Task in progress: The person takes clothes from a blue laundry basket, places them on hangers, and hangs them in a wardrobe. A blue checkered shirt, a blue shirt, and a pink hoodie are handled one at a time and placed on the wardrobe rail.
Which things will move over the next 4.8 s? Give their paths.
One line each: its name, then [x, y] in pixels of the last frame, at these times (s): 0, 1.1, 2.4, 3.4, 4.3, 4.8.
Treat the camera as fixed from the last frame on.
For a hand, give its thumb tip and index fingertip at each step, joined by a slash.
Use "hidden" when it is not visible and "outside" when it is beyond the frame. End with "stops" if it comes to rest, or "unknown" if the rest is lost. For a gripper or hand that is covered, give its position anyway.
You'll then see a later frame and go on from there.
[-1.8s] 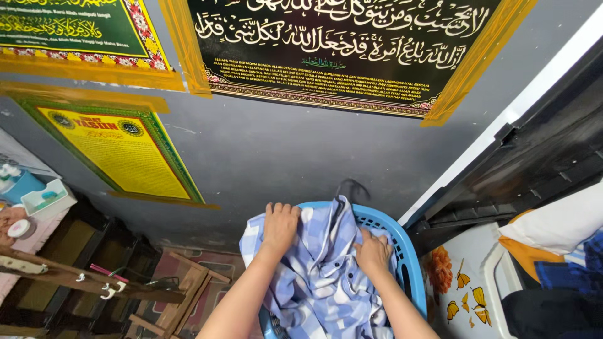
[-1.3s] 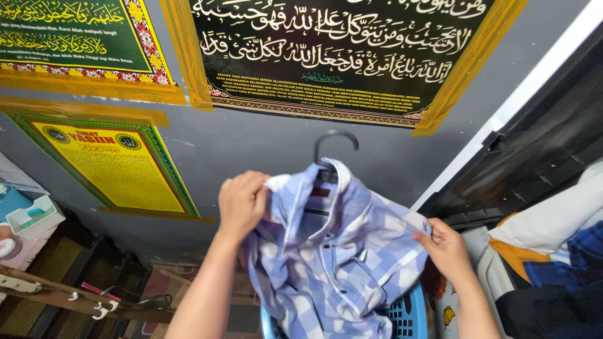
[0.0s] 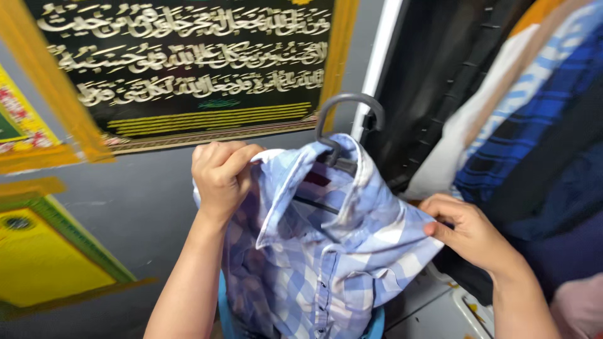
blue and white checkered shirt: [320, 250] outside outside outside outside outside
black plastic hanger: [334, 162] outside outside hidden outside outside
left hand: [250, 155]/[261, 151] outside outside outside outside outside
right hand: [425, 227]/[422, 211] outside outside outside outside outside

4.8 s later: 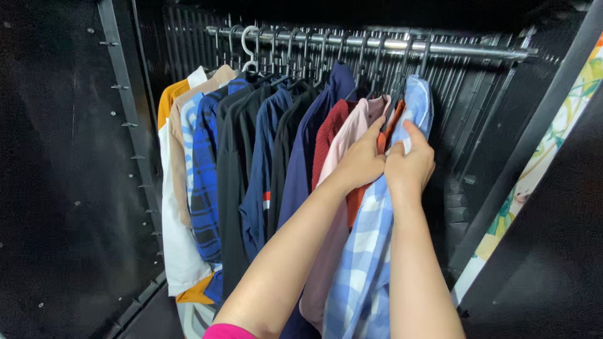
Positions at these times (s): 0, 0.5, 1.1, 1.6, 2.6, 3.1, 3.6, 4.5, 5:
blue and white checkered shirt: [369, 231] [388, 204] [386, 195] [399, 243] hidden hidden hidden hidden hidden
left hand: [383, 158]/[382, 115] [346, 276]/[349, 255] [340, 328]/[346, 318] outside outside outside outside outside outside
right hand: [398, 144]/[408, 124] [350, 263]/[389, 260] [338, 285]/[375, 281] outside/[260, 331] outside outside outside outside outside

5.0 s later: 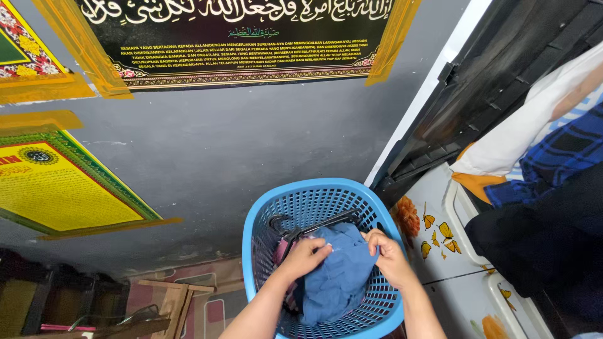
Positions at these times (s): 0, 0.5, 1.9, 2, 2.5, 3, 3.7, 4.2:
plain blue shirt: [337, 271] [319, 261] [328, 270] [334, 279] [325, 287] [324, 280] [315, 277] [316, 276]
black plastic hanger: [316, 226] [316, 226] hidden hidden [315, 230] [317, 222] [342, 221] [360, 218]
left hand: [329, 248]/[330, 249] [280, 228]/[298, 219] [278, 243]/[276, 211] [303, 271]/[306, 226] [317, 304]/[311, 300] [313, 287]/[312, 285] [301, 250]/[289, 238] [281, 263]/[280, 259]
right hand: [366, 255]/[375, 253] [352, 255]/[348, 233] [366, 256]/[364, 243] [363, 268]/[354, 255] [347, 227]/[335, 213] [361, 214]/[349, 206] [416, 228]/[404, 215] [439, 231]/[425, 215]

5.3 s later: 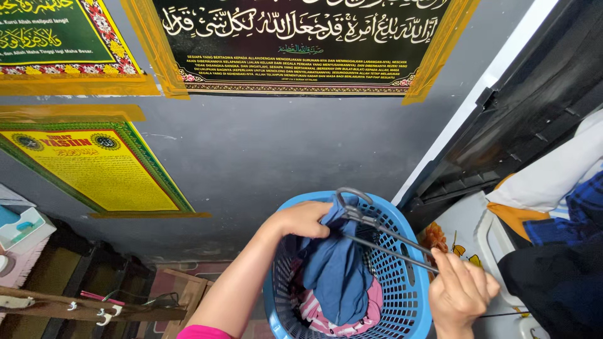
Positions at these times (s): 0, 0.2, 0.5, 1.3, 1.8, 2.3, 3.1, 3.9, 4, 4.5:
plain blue shirt: [336, 268] [336, 267] [330, 262] [355, 258] [371, 260] [363, 256] [380, 238] [379, 255] [376, 262] [352, 245]
black plastic hanger: [363, 224] [364, 226] [359, 225] [379, 233] [417, 233] [378, 214] [465, 202] [421, 225] [410, 232] [365, 203]
left hand: [325, 234]/[341, 218] [337, 221]/[327, 214] [330, 221]/[326, 214] [326, 220]/[320, 214] [349, 215]/[345, 207] [344, 230]/[339, 226] [279, 223]/[285, 213] [276, 218]/[281, 205] [289, 228]/[294, 214] [337, 236]/[331, 230]
right hand: [450, 259]/[438, 249] [437, 255]/[429, 246] [443, 250]/[440, 230] [461, 238]/[450, 223] [428, 247]/[433, 228] [430, 246]/[436, 238] [484, 246]/[490, 234] [478, 256]/[476, 240] [467, 256]/[462, 238] [398, 243]/[400, 228]

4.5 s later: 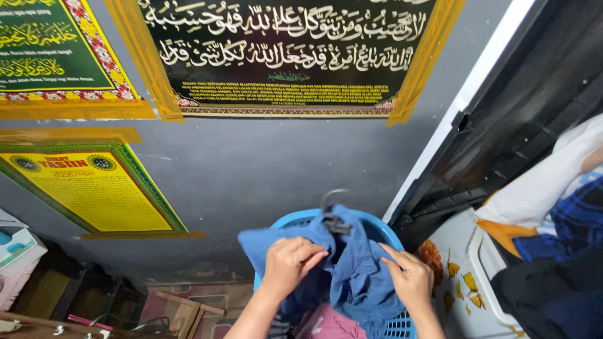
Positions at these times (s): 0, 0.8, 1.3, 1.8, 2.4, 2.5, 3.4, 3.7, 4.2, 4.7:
plain blue shirt: [339, 264] [318, 249] [321, 248] [328, 251] [326, 250] [326, 248] [322, 252] [315, 252] [313, 259] [313, 257]
black plastic hanger: [336, 226] [326, 192] [338, 224] stops
left hand: [323, 255]/[317, 249] [274, 235]/[250, 239] [301, 252]/[291, 244] [316, 252]/[302, 248] [315, 252]/[312, 256] [317, 254]/[311, 259] [317, 253]/[314, 247] [317, 252]/[318, 249] [327, 263]/[319, 238] [321, 256]/[323, 253]
right hand: [386, 260]/[387, 245] [366, 219]/[367, 213] [357, 228]/[362, 221] [342, 261]/[359, 252] [336, 266]/[340, 259] [336, 263]/[338, 258] [339, 254]/[341, 253] [328, 255]/[330, 253] [335, 260]/[334, 257] [341, 259]/[340, 257]

